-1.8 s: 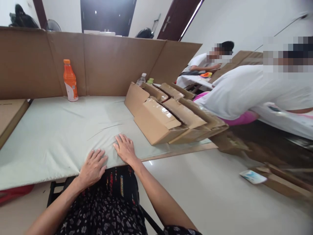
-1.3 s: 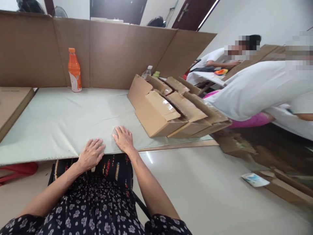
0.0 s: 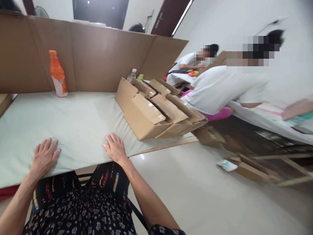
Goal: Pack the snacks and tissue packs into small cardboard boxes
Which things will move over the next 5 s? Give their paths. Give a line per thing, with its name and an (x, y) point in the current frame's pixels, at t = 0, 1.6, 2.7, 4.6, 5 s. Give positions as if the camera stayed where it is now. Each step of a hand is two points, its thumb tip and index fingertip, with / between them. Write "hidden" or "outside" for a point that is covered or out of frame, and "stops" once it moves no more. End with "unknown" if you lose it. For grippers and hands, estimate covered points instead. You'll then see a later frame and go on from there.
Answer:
small cardboard box: (148, 117) (144, 113) (103, 124) (46, 81) (46, 81)
small cardboard box: (129, 94) (129, 94) (129, 94) (126, 90) (117, 92)
left hand: (58, 150)/(57, 143) (72, 144)/(74, 137) (85, 142)/(78, 117) unknown
right hand: (106, 145)/(106, 137) (152, 113)/(159, 103) (110, 125)/(102, 121) (130, 92)/(131, 91) (122, 102)/(125, 106)

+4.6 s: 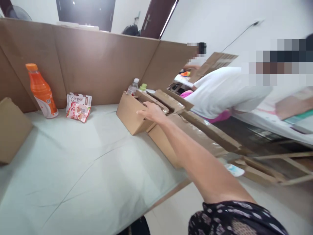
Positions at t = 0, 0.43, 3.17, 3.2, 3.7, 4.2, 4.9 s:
small cardboard box: (134, 112) (130, 126) outside stops
small cardboard box: (171, 140) (171, 140) (171, 140) (171, 140) (171, 140) (181, 139) (109, 217)
right hand: (137, 111)/(137, 108) (132, 130)/(136, 134) (109, 139)/(106, 135) (111, 141)/(108, 138) (91, 159)/(87, 149) (184, 131)/(189, 128) outside

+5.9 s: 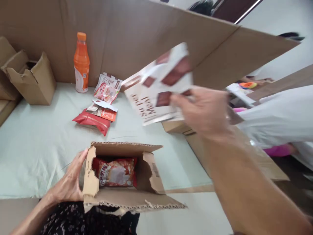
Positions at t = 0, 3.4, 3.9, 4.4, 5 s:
small cardboard box: hidden (222, 140) (131, 156) (122, 172) (122, 168)
white Super Meal pouches: (159, 85) (98, 89) stops
right hand: (160, 123)/(153, 123) (242, 139)/(247, 139) (161, 177)/(154, 181) (142, 171)/(131, 153) (129, 162)/(122, 150)

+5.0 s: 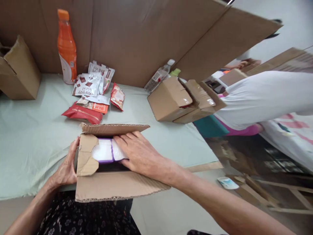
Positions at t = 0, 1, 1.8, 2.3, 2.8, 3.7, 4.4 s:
small cardboard box: (115, 163) (112, 153) (105, 158) (97, 153) outside hidden hidden
small cardboard box: (169, 100) (169, 100) (169, 100) (169, 100) (169, 100) (169, 100) (171, 94)
purple tissue pack: (120, 149) (129, 78) (113, 89) stops
purple tissue pack: (103, 150) (103, 150) (103, 154) (108, 90) (99, 96) stops
left hand: (89, 173)/(76, 136) (85, 168)/(75, 133) (87, 174)/(71, 139) (64, 181)/(43, 146) outside (91, 123)/(71, 110) (90, 133)/(83, 121)
right hand: (121, 157)/(115, 145) (142, 73)/(131, 82) (110, 158)/(95, 144) (119, 96)/(115, 97) (122, 125)/(121, 122) (119, 124)/(117, 117) (179, 91)/(188, 87)

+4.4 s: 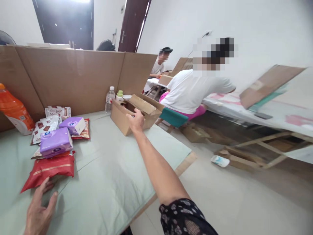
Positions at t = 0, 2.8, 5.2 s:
small cardboard box: (125, 117) outside hidden
white Super Meal pouch: hidden outside (88, 146)
left hand: (56, 193)/(48, 178) outside/(25, 229) unknown
right hand: (128, 115)/(133, 109) (92, 232)/(92, 220) (104, 149)/(99, 147)

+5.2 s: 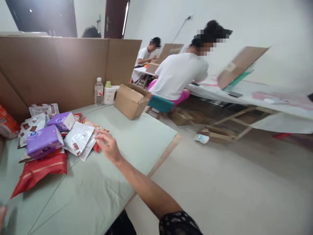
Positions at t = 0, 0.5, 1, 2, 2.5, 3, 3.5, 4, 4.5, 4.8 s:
small cardboard box: (131, 101) (133, 102) (153, 153) (98, 231) outside outside outside outside stops
large colorful noodle packet: hidden hidden hidden (97, 232) (85, 151) (82, 142) stops
right hand: (98, 141)/(93, 140) (134, 99)/(133, 98) (170, 142)/(171, 138) outside (131, 144)/(133, 153) (105, 154)/(106, 146) (87, 212)/(77, 204) (34, 230)/(25, 207) (2, 230)/outside (75, 169)/(68, 163)

